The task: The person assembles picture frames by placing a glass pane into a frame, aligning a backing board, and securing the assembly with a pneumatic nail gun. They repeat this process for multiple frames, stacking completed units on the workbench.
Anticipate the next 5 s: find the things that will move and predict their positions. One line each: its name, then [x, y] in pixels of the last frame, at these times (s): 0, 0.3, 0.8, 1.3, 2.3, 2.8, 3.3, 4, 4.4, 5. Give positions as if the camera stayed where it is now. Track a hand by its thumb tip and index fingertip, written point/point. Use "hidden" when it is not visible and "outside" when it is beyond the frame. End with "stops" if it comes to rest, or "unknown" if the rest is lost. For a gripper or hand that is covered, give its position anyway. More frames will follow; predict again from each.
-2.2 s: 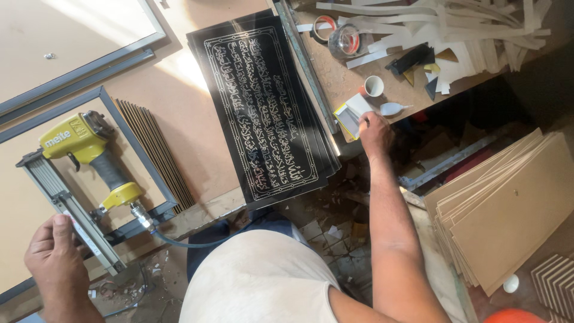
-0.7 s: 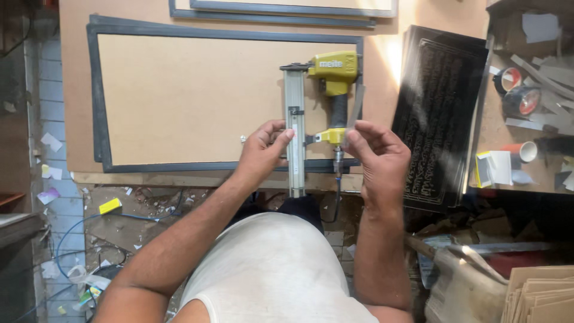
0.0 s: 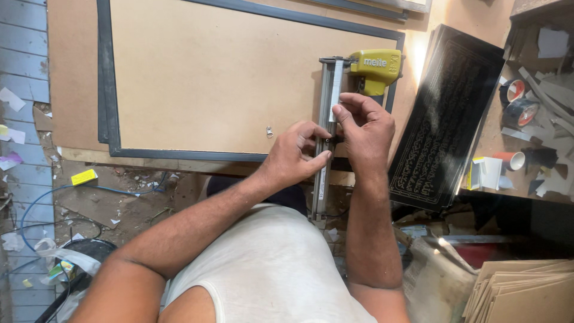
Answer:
yellow pneumatic nail gun: [357, 90] [358, 94] [358, 94] [357, 91] [355, 86] [357, 85] [398, 121] [415, 87] [410, 58] [396, 32]
left hand: [329, 154]/[327, 135] [327, 156]/[326, 136] [328, 156]/[325, 136] [327, 142]/[315, 118] [308, 102]/[315, 125] [320, 129]/[314, 118] [380, 121]/[384, 134] [302, 51]/[306, 25] [301, 55]/[308, 25] [300, 54]/[305, 19]
right hand: [336, 108]/[341, 97] [330, 113]/[334, 103] [328, 113]/[330, 107] [333, 100]/[338, 104] [304, 168]/[320, 98] [304, 159]/[333, 99] [384, 124]/[394, 117] [438, 94]/[400, 105] [422, 49]/[397, 76] [391, 29]/[381, 64]

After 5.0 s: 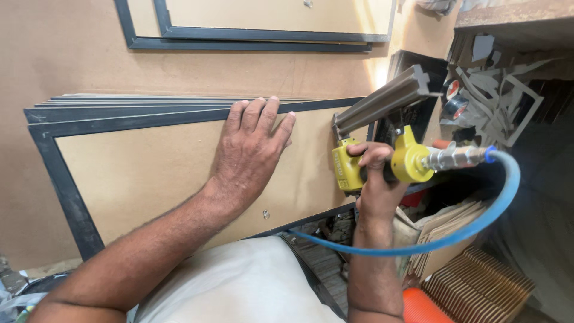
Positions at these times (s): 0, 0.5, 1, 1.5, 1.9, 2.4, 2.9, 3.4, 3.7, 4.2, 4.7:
yellow pneumatic nail gun: [381, 144] [338, 154] [319, 190] [314, 181] [282, 189] [175, 190] [166, 203] [143, 193] [114, 197] [103, 190] [109, 195]
left hand: [285, 144]/[287, 112] [268, 132]/[273, 103] [266, 123]/[275, 108] [85, 151]/[65, 143] [81, 154]/[57, 139] [89, 163]/[63, 145] [88, 170]/[30, 128] [101, 209]/[30, 179] [92, 209]/[23, 178] [88, 216]/[19, 183] [83, 224]/[8, 205]
right hand: [380, 152]/[366, 162] [334, 160]/[322, 169] [295, 199]/[299, 194] [291, 188]/[293, 187] [272, 192]/[269, 176] [167, 199]/[162, 203] [154, 211]/[157, 206] [133, 225]/[168, 198] [112, 223]/[127, 185] [99, 205]/[132, 192] [105, 211]/[130, 193]

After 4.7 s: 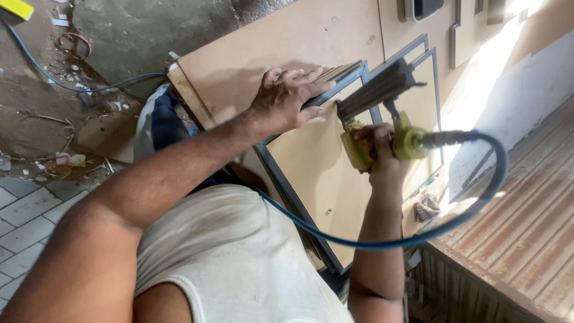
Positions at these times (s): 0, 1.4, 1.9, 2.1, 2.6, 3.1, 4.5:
yellow pneumatic nail gun: [381, 126] [357, 298] [313, 321] outside outside outside [408, 242]
black picture frame with tan backing: [325, 170] [325, 170] [333, 177] [337, 180] [427, 163] [402, 141] [402, 141]
left hand: [327, 115]/[339, 79] [254, 138]/[243, 84] [267, 153]/[269, 80] [306, 135]/[296, 132] [442, 136]/[440, 130] [420, 103]/[423, 89] [363, 178]/[378, 178]
right hand: [378, 128]/[368, 133] [369, 322]/[337, 300] outside/[295, 321] outside/[282, 320] outside outside [419, 248]/[393, 245]

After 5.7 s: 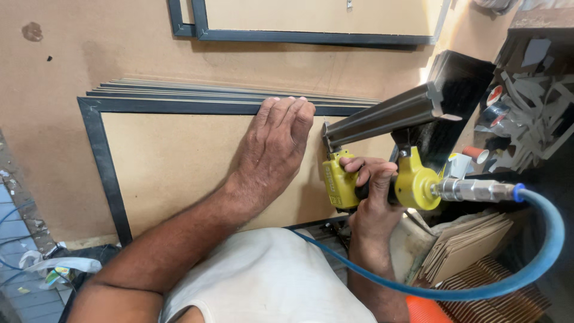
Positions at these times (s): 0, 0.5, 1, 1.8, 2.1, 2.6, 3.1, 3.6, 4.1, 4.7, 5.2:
yellow pneumatic nail gun: [384, 161] [355, 194] [268, 201] [203, 211] [205, 198] [159, 159] [172, 223] [155, 233] [251, 245] [308, 316] [366, 299]
black picture frame with tan backing: [247, 169] [247, 169] [247, 169] [247, 169] [247, 169] [247, 169] [247, 169] [247, 169] [247, 169] [267, 146] [305, 209]
left hand: [297, 131]/[309, 103] [292, 139]/[295, 118] [124, 127]/[122, 115] [128, 141]/[75, 84] [138, 182]/[81, 141] [114, 178]/[48, 139] [139, 225]/[99, 204] [134, 224]/[106, 203] [123, 240]/[110, 219] [311, 159]/[313, 95] [350, 233]/[345, 187]
right hand: [388, 172]/[364, 181] [355, 196]/[338, 201] [268, 221]/[259, 211] [194, 219]/[200, 220] [193, 230]/[215, 210] [152, 182]/[185, 167] [175, 251]/[198, 223] [151, 252]/[179, 229] [252, 261]/[249, 242] outside/[293, 314] [371, 315]/[352, 298]

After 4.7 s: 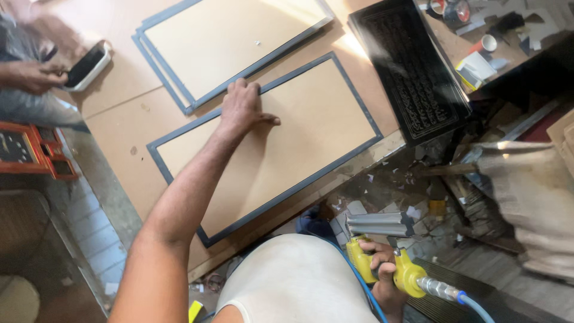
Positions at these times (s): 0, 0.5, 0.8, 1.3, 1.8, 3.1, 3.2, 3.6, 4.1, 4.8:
yellow pneumatic nail gun: [381, 251] [455, 221] [471, 189] [470, 163] [439, 134] [333, 58] [317, 68] [298, 81] [300, 107] [295, 130]
black picture frame with tan backing: [267, 145] [293, 147] [230, 134] [256, 145] [265, 151] stops
left hand: [285, 124]/[257, 90] [307, 126]/[282, 104] [259, 164]/[234, 142] [266, 182]/[262, 179] [309, 196]/[308, 200] [269, 119]/[259, 103] [268, 118]/[258, 103] [260, 121]/[256, 103] [263, 116]/[256, 103] [180, 163]/[173, 155]
right hand: [389, 268]/[374, 264] [470, 231]/[445, 233] [486, 197]/[460, 202] [492, 170]/[460, 178] [461, 135]/[431, 147] [331, 47]/[339, 70] [317, 63]/[324, 86] [296, 76]/[304, 100] [297, 108]/[307, 126] [296, 131]/[299, 143]

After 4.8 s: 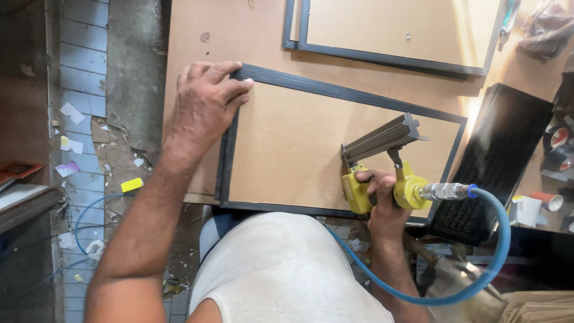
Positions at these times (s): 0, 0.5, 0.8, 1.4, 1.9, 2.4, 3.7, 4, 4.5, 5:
yellow pneumatic nail gun: [381, 170] [310, 120] [310, 110] [289, 135] [281, 97] [273, 161] [406, 321] outside [458, 283] [468, 162]
black picture frame with tan backing: [341, 148] [341, 148] [341, 148] [341, 148] [341, 148] [341, 148] [398, 82] [431, 1] [411, 31] [411, 31]
left hand: [250, 99]/[250, 85] [248, 102]/[247, 87] [246, 101]/[245, 86] [244, 146]/[224, 106] [242, 138]/[223, 109] [236, 186]/[219, 177] [321, 97]/[333, 71] [370, 1]/outside [360, 65]/[370, 41] [374, 113]/[378, 104]
right hand: [386, 178]/[370, 178] [308, 121]/[304, 139] [307, 107]/[309, 123] [284, 149]/[292, 158] [278, 104]/[292, 103] [280, 176]/[288, 171] outside/[398, 315] outside/[392, 317] [470, 311]/[427, 281] [486, 168]/[452, 170]

